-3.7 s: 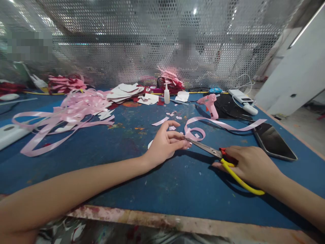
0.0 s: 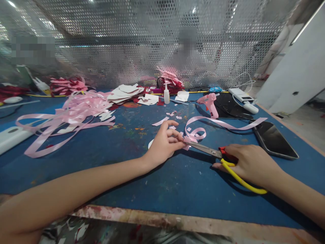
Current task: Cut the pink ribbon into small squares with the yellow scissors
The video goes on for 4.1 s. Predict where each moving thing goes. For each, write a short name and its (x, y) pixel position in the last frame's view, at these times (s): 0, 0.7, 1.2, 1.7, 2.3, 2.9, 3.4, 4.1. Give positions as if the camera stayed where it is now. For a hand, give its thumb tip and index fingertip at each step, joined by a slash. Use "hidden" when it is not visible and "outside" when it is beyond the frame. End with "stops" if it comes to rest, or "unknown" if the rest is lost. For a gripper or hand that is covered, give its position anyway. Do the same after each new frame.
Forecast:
yellow-handled scissors: (221, 155) (228, 144) (226, 146) (225, 146) (227, 147) (222, 152) (221, 154) (223, 150)
left hand: (188, 145)/(178, 127) (187, 143)/(181, 129) (182, 135)/(178, 125) (188, 142)/(183, 129) (188, 139)/(184, 129) (189, 140)/(182, 128) (190, 142)/(183, 129) (186, 138)/(176, 125)
right hand: (214, 165)/(232, 163) (219, 151)/(237, 157) (218, 154)/(238, 158) (218, 155)/(237, 158) (219, 157)/(236, 157) (217, 162)/(232, 162) (216, 162)/(233, 164) (216, 160)/(231, 157)

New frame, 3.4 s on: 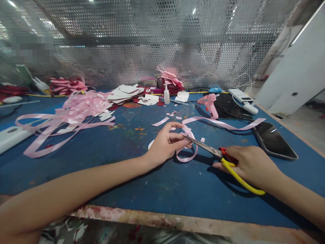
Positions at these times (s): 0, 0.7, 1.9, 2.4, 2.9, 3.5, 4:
yellow-handled scissors: (221, 154) (223, 150) (221, 152) (225, 145) (222, 149) (220, 155) (219, 152)
left hand: (189, 143)/(183, 129) (186, 138)/(176, 125) (189, 142)/(180, 128) (187, 141)/(178, 128) (185, 137)/(176, 125) (188, 143)/(179, 128) (188, 142)/(179, 128)
right hand: (216, 163)/(233, 164) (216, 160)/(230, 158) (215, 160)/(233, 162) (217, 156)/(233, 156) (217, 157)/(230, 158) (215, 163)/(231, 164) (215, 160)/(231, 162)

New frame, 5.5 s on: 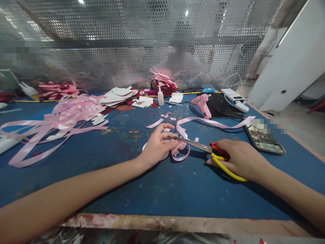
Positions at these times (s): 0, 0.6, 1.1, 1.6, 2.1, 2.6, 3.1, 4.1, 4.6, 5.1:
left hand: (181, 142)/(174, 130) (178, 139)/(171, 127) (177, 135)/(167, 124) (178, 140)/(169, 126) (179, 141)/(170, 127) (179, 141)/(170, 127) (179, 141)/(170, 127) (179, 141)/(172, 128) (179, 139)/(169, 125) (179, 141)/(170, 126)

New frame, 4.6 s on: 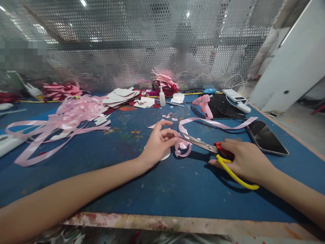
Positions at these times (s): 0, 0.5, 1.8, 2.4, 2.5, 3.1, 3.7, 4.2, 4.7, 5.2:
yellow-handled scissors: (216, 150) (215, 152) (216, 153) (215, 152) (216, 150) (218, 149) (216, 153) (224, 145) (218, 148) (216, 152)

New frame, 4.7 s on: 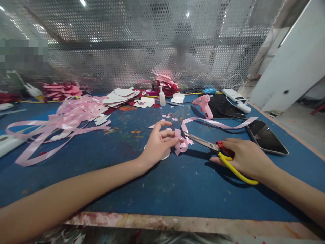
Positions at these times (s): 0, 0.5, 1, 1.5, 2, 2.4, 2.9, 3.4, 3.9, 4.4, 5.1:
yellow-handled scissors: (218, 148) (217, 152) (218, 148) (218, 148) (216, 152) (216, 152) (222, 146) (218, 152) (217, 152) (222, 142) (216, 151)
left hand: (180, 139)/(171, 126) (183, 144)/(175, 130) (184, 144)/(176, 130) (181, 140)/(173, 128) (183, 144)/(175, 129) stops
right hand: (213, 156)/(228, 157) (211, 160)/(226, 160) (212, 156)/(227, 158) (212, 158)/(228, 157) (211, 160)/(226, 160) (212, 160)/(228, 161) (213, 156)/(224, 151) (210, 161)/(228, 160) (212, 160)/(228, 162) (212, 161)/(228, 151) (212, 160)/(227, 159)

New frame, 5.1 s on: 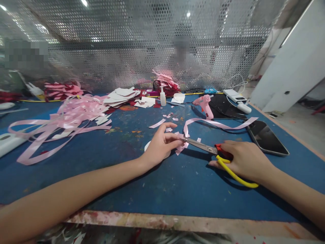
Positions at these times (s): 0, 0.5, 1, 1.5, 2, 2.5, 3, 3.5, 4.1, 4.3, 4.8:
yellow-handled scissors: (216, 151) (215, 154) (216, 154) (216, 154) (217, 154) (223, 144) (217, 148) (216, 150) (216, 153) (216, 152) (226, 140)
right hand: (212, 161)/(228, 159) (211, 163)/(226, 161) (211, 162)/(227, 162) (212, 161)/(227, 163) (212, 160)/(227, 163) (212, 160)/(229, 153) (212, 159)/(228, 157) (210, 162)/(226, 159) (211, 161)/(226, 162) (212, 160)/(226, 161) (217, 148)/(233, 151)

